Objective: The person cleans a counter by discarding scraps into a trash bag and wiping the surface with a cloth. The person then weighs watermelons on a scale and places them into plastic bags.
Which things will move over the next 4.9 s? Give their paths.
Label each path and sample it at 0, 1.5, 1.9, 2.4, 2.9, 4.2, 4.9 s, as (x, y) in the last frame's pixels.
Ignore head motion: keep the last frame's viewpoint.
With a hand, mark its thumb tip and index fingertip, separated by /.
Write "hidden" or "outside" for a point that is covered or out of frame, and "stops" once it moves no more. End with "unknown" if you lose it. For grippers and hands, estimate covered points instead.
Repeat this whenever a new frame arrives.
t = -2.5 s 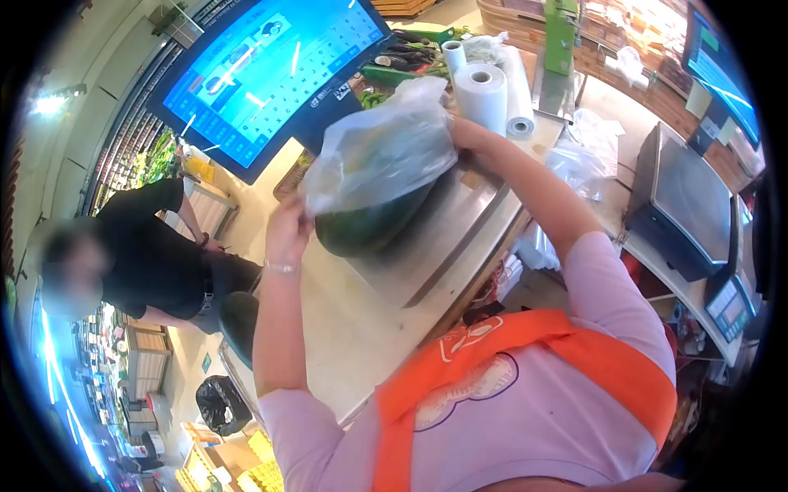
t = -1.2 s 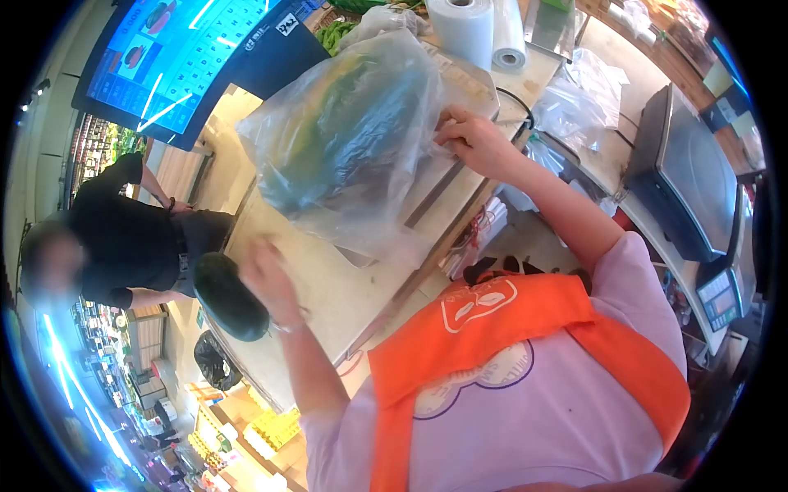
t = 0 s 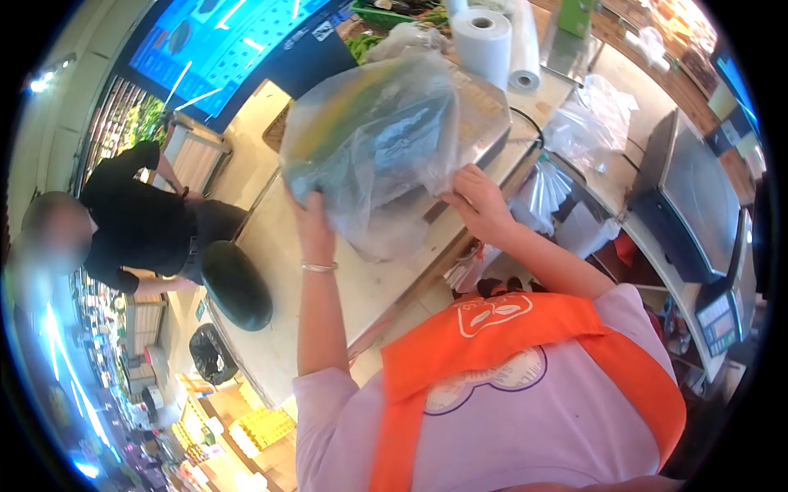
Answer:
translucent plastic bag: hidden (504, 243) (554, 220) (576, 229) (607, 213) (350, 102) (392, 147)
left hand: (317, 191)/(296, 170) (481, 248)/(482, 237) (531, 239)/(521, 230) (559, 227)/(555, 227) (494, 258)/(489, 259) (291, 172)/(294, 161) (416, 261)/(417, 244)
right hand: (447, 197)/(452, 194) (508, 251)/(511, 256) (557, 213)/(547, 206) (578, 221)/(574, 203) (658, 144)/(645, 142) (450, 129)/(441, 126) (515, 143)/(507, 128)

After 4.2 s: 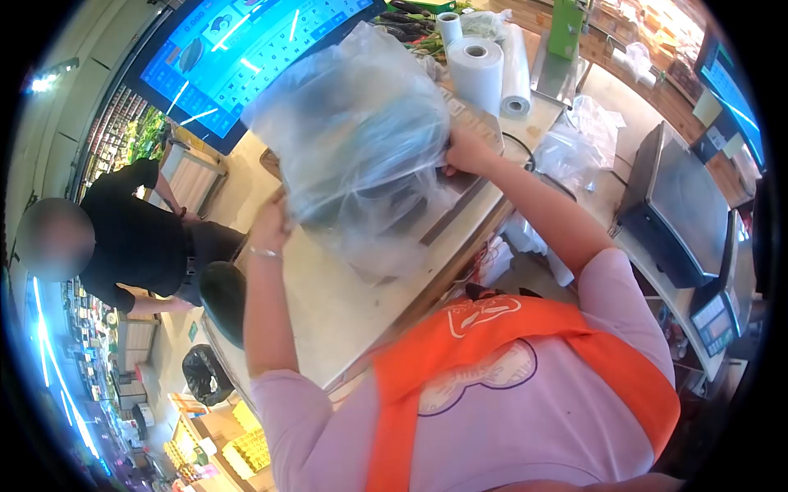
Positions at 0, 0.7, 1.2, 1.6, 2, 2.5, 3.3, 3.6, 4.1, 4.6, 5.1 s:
green watermelon with yellow patch: (359, 166) (359, 166) (359, 166) (359, 166) (359, 166) (364, 169) (315, 174) (305, 190) (282, 332) (243, 306) (241, 304)
translucent plastic bag: (376, 234) hidden hidden hidden hidden hidden (314, 194) (313, 203) hidden hidden hidden
translucent plastic bag: (351, 129) (393, 173) (380, 163) (380, 183) (375, 181) (359, 171) (300, 188) (290, 202) (252, 334) (231, 309) (237, 308)
white barcode label: hidden hidden (506, 149) (372, 144) (364, 141) (338, 132) hidden hidden hidden hidden hidden
left hand: (293, 195)/(296, 185) (416, 281)/(416, 265) (460, 190)/(466, 190) (484, 244)/(484, 247) (437, 280)/(428, 276) (337, 261)/(351, 255) (183, 247)/(186, 249) (184, 287)/(192, 261) (144, 420)/(138, 388) (187, 362)/(190, 338) (196, 292)/(207, 282)
right hand: (445, 156)/(437, 153) (507, 167)/(500, 153) (507, 151)/(508, 143) (390, 141)/(380, 124) (447, 105)/(451, 75) (430, 127)/(424, 122) (379, 38)/(355, 25) (331, 47)/(301, 29) (150, 211)/(137, 205) (165, 246)/(163, 245) (198, 278)/(190, 268)

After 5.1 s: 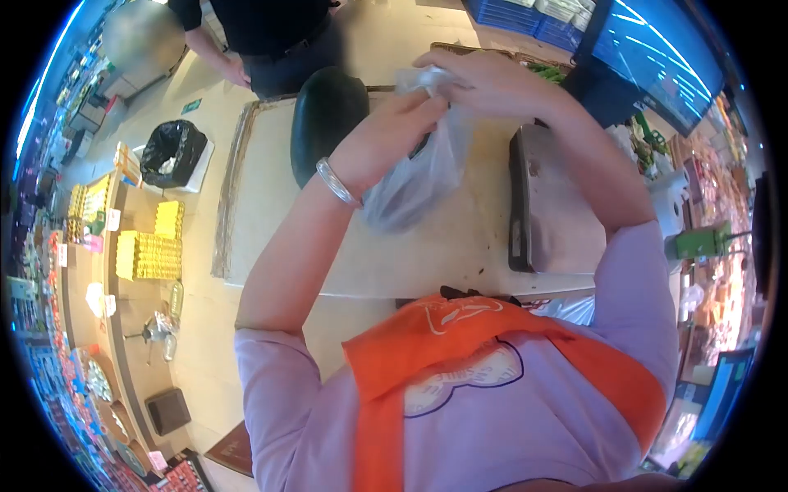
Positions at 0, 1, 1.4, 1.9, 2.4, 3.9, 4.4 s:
dark green watermelon: (327, 123) (316, 144) (245, 103) (609, 226) (612, 211) (603, 187) (603, 187)
translucent plastic bag: (419, 160) (392, 144) stops
left hand: (435, 99)/(449, 106) (306, 205)/(321, 194) (252, 290)/(228, 251) (541, 309)/(504, 204) (583, 182)/(565, 181) (489, 258)/(488, 265) (482, 258)/(485, 264)
right hand: (441, 88)/(427, 66) (297, 70)/(300, 85) outside (693, 184)/(674, 156) (671, 207)/(656, 197) (689, 205)/(692, 197) (670, 107)/(668, 105)

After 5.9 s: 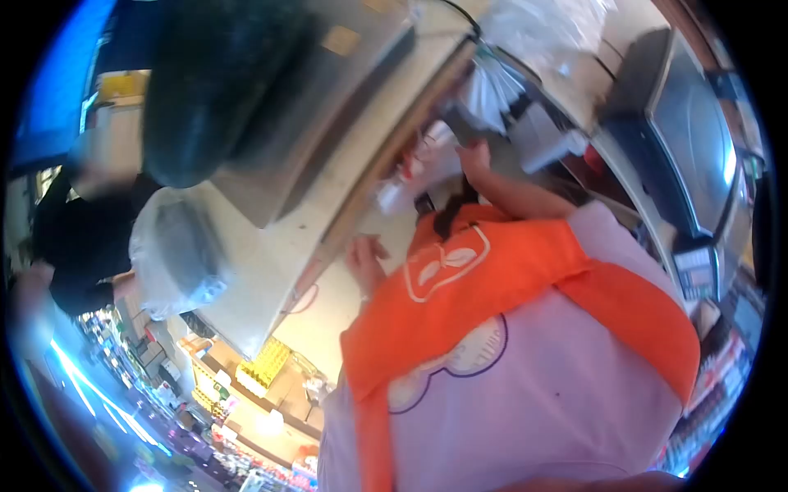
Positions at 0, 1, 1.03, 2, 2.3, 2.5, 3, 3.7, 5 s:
translucent plastic bag: hidden (477, 146) (489, 139) (537, 173) (558, 127) (524, 166) (324, 100) (228, 92) (229, 92)
left hand: (364, 242)/(378, 245) (464, 169)/(448, 147) (475, 164)/(459, 142) (525, 115)/(529, 108) (455, 172)/(454, 141) (490, 193)/(500, 159) (185, 201)/(189, 171) (262, 214)/(258, 215) (403, 196)/(401, 187)
right hand: (459, 147)/(472, 144) (494, 147)/(486, 138) (499, 145)/(491, 135) (602, 162)/(602, 155) (657, 56)/(638, 54) (495, 77)/(488, 80) outside (317, 27)/(318, 21) (487, 144)/(489, 139)

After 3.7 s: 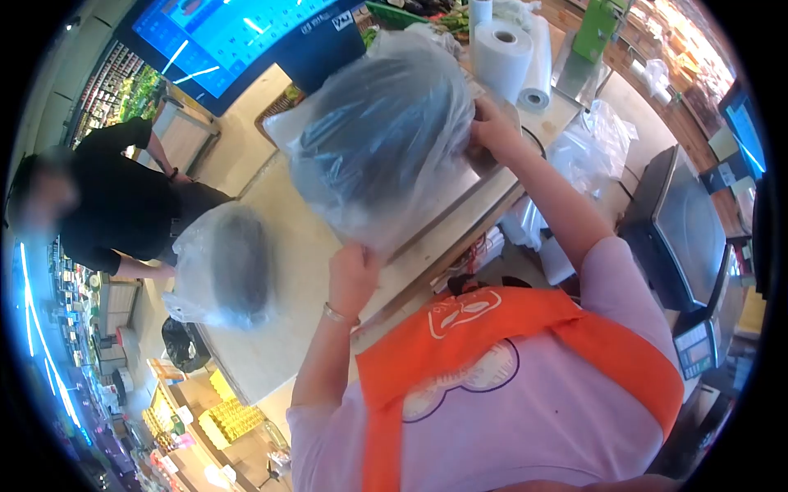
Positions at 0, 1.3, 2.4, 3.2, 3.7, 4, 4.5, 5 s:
translucent plastic bag: hidden (499, 261) (573, 276) (548, 262) (388, 77) (382, 75) (384, 93) (353, 156)
left hand: (371, 253)/(363, 253) (475, 274)/(472, 267) (558, 232)/(554, 234) (361, 281)/(377, 265) (289, 136)/(301, 125) (287, 149)/(294, 141) (290, 157)/(291, 149) (360, 259)/(349, 248)
right hand: (460, 124)/(456, 118) (526, 250)/(527, 247) (614, 257)/(612, 245) (620, 188)/(604, 176) (444, 77)/(436, 77) (441, 78)/(431, 76) (455, 108)/(447, 95) (436, 123)/(424, 117)

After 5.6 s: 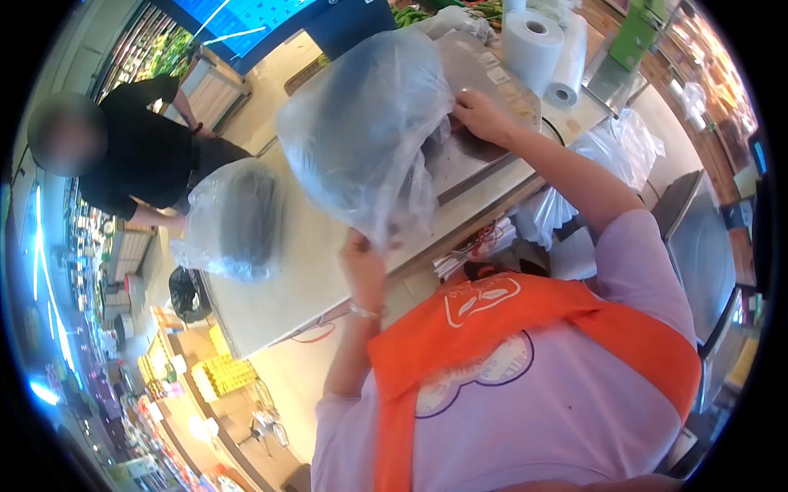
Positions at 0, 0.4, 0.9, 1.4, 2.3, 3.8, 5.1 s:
dark green watermelon: (366, 121) (366, 121) (366, 121) (376, 125) (324, 124) (356, 170) (308, 252)
translucent plastic bag: (364, 133) (375, 141) (382, 148) (380, 123) (326, 131) (339, 160) (254, 271)
left hand: (382, 228)/(386, 221) (393, 227)/(397, 224) (445, 233)/(436, 224) (344, 210)/(353, 207) (172, 115)/(189, 109) (216, 179)/(223, 143) (170, 251)/(155, 242)
right hand: (451, 106)/(447, 113) (456, 113)/(451, 121) (459, 118)/(454, 109) (443, 118)/(448, 96) (273, 57)/(262, 48) (544, 130)/(545, 113) (202, 241)/(185, 230)

